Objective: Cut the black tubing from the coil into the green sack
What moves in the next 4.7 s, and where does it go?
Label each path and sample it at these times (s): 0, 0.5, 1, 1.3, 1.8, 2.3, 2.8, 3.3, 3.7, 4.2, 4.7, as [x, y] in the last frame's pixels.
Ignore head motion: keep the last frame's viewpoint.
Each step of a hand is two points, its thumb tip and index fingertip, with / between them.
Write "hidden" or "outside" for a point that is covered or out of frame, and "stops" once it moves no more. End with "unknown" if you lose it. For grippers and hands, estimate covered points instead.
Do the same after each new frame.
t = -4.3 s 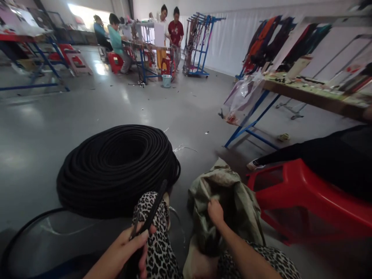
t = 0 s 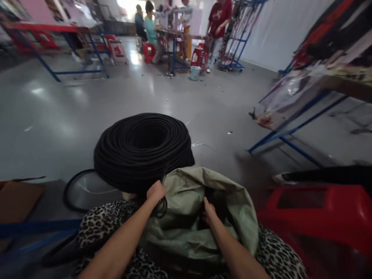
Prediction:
black tubing: [152, 194] [134, 165] [138, 172] [142, 183] [215, 214] [201, 212] [181, 221] [174, 220] [164, 244] [162, 244] [165, 242]
green woven sack: [201, 217] [178, 205] [186, 201] [192, 205] stops
black scissors: [161, 204] [137, 185] [135, 197] [137, 206] [211, 257] [229, 273] outside [221, 259] [218, 259] [213, 258] [214, 256]
left hand: [167, 188]/[162, 188] [141, 165]/[137, 167] [143, 175]/[137, 175] [151, 185]/[145, 184] [230, 232]/[221, 214] [214, 219]/[208, 209] [194, 219]/[194, 209] [191, 217]/[191, 206] [200, 229]/[198, 216] [198, 231]/[197, 219] [201, 230]/[199, 218]

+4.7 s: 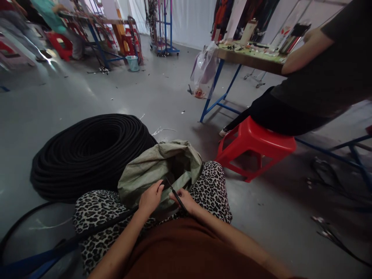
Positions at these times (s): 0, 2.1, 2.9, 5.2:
black tubing: [137, 208] [142, 186] [125, 165] [114, 204]
green woven sack: [160, 175] [160, 175] [164, 164] [161, 168]
black scissors: [177, 197] [176, 180] [197, 170] [246, 227]
left hand: [162, 186]/[162, 181] [157, 187]/[161, 183] [134, 164]/[132, 161] [122, 210]/[123, 202]
right hand: [168, 195]/[175, 197] [179, 182]/[178, 179] [196, 167]/[195, 167] [239, 232]/[243, 235]

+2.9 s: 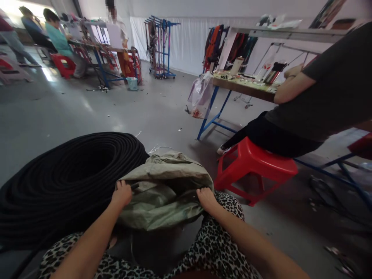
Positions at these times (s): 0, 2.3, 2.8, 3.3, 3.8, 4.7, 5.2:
black tubing: [119, 194] [103, 265] [150, 222] [134, 237] [139, 241] [136, 239] [138, 233]
black scissors: [201, 198] outside [202, 222] [181, 225] [183, 227] [181, 225] [182, 224]
left hand: [129, 192]/[127, 188] [114, 275]/[116, 258] [169, 209]/[169, 198] [158, 215]/[158, 208] [165, 218]/[167, 208] [164, 217]/[167, 208] [166, 214]/[168, 206]
right hand: [201, 194]/[199, 195] outside [193, 216]/[196, 220] [174, 226]/[176, 232] [173, 225]/[176, 231] [172, 221]/[175, 231] [174, 218]/[179, 230]

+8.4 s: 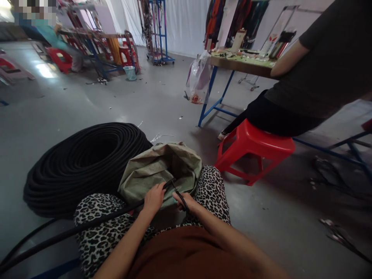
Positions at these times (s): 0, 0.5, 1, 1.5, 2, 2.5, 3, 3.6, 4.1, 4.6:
black tubing: [140, 203] [140, 203] [141, 202] [139, 201] [139, 198] [139, 197] [137, 193] [140, 190] [139, 189] [139, 193]

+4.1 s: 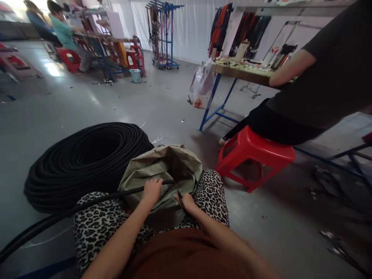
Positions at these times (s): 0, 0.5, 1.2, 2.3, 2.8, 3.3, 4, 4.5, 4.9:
right hand: [174, 196]/[179, 203] [177, 189]/[177, 200] [176, 189]/[179, 199] [174, 192]/[176, 202] [174, 192]/[178, 204] [174, 193]/[177, 204] [173, 196]/[178, 205] [174, 194]/[179, 205] [175, 192]/[176, 203]

